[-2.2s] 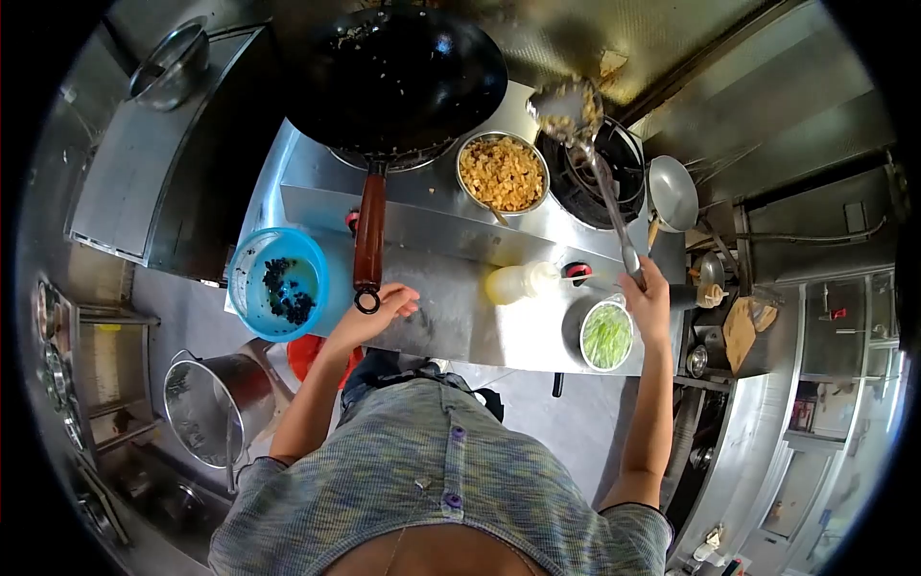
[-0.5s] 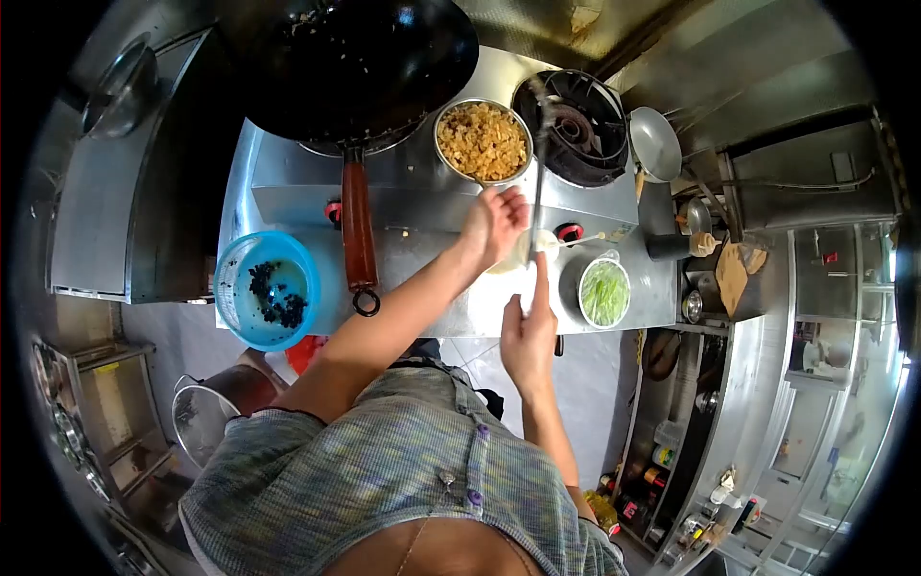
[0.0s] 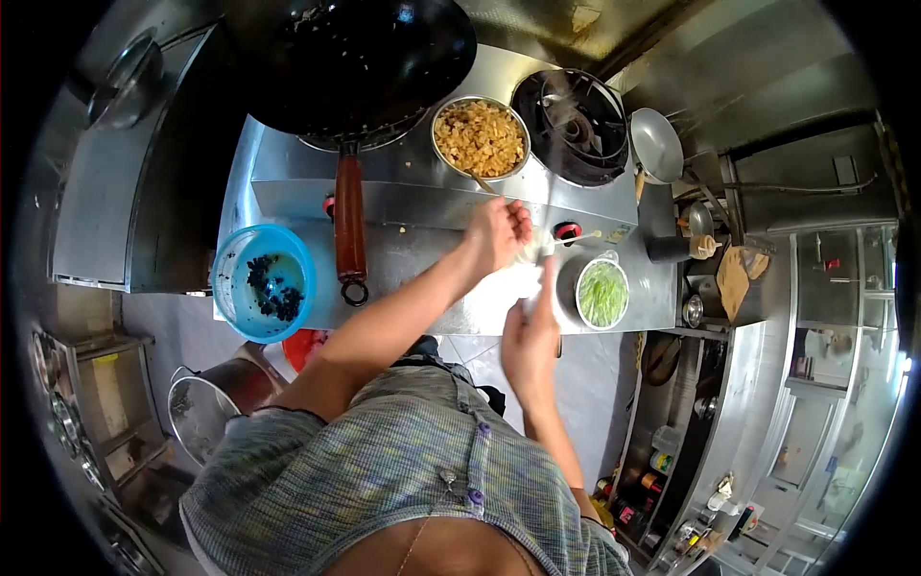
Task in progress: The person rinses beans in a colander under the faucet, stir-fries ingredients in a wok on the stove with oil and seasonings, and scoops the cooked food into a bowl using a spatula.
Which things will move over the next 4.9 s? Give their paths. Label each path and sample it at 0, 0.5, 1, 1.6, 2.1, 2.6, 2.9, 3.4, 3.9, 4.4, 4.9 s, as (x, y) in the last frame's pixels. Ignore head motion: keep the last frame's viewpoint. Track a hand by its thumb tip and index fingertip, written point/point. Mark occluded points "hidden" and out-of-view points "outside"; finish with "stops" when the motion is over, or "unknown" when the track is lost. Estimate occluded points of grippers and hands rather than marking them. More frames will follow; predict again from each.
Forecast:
long metal spatula: (553, 180) (526, 189) (526, 171) outside outside outside outside outside (378, 32) (416, 26) (395, 48)
left hand: (512, 195)/(525, 203) (522, 186)/(540, 193) (540, 182)/(553, 192) (265, 276)/(277, 278) (191, 253)/(198, 254) (190, 247)/(196, 248) (189, 243)/(196, 245) (197, 233)/(204, 234) (201, 233)/(208, 233) stops
right hand: (515, 307)/(547, 262) (518, 311)/(544, 265) (526, 300)/(550, 254) (605, 1)/outside outside outside outside outside outside outside outside

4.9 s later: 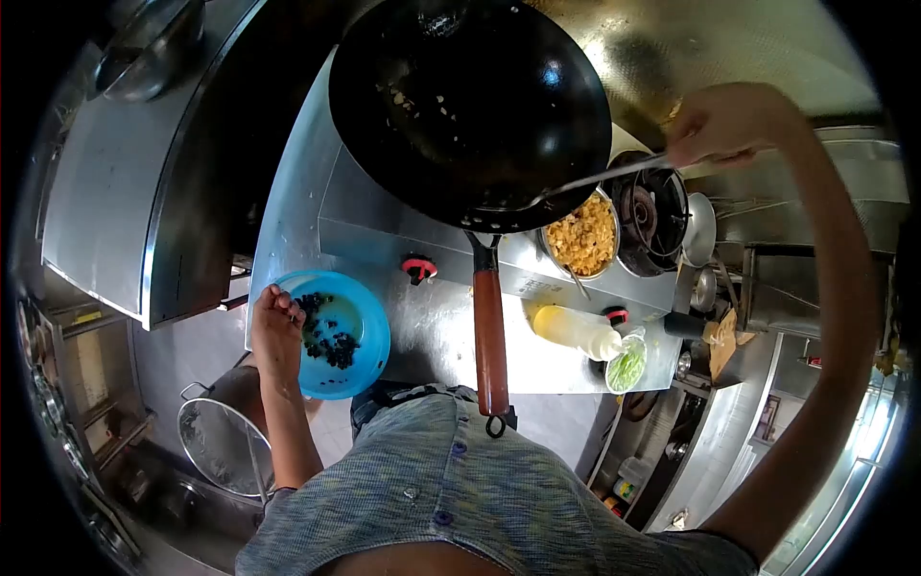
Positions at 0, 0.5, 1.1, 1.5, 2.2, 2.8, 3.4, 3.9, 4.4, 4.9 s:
long metal spatula: (597, 179) (560, 140) (525, 109) (520, 99) (497, 48) (683, 271) (685, 262) (590, 165) (558, 188) (558, 188)
left hand: (267, 287)/(277, 291) (267, 291)/(276, 295) (244, 303)/(255, 305) (235, 303)/(247, 307) (234, 319)/(246, 322) (362, 335)/(372, 338) (520, 291)/(519, 292) (517, 250)/(513, 243) (585, 256)/(581, 251) (557, 250)/(550, 238)
right hand: (652, 143)/(683, 152) (695, 148)/(735, 151) (601, 130)/(604, 114) (602, 115)/(604, 99) (579, 115)/(578, 105) (723, 342)/(737, 333) (702, 348)/(713, 338) (637, 252)/(630, 223) (663, 256)/(652, 252) (609, 265)/(607, 251)

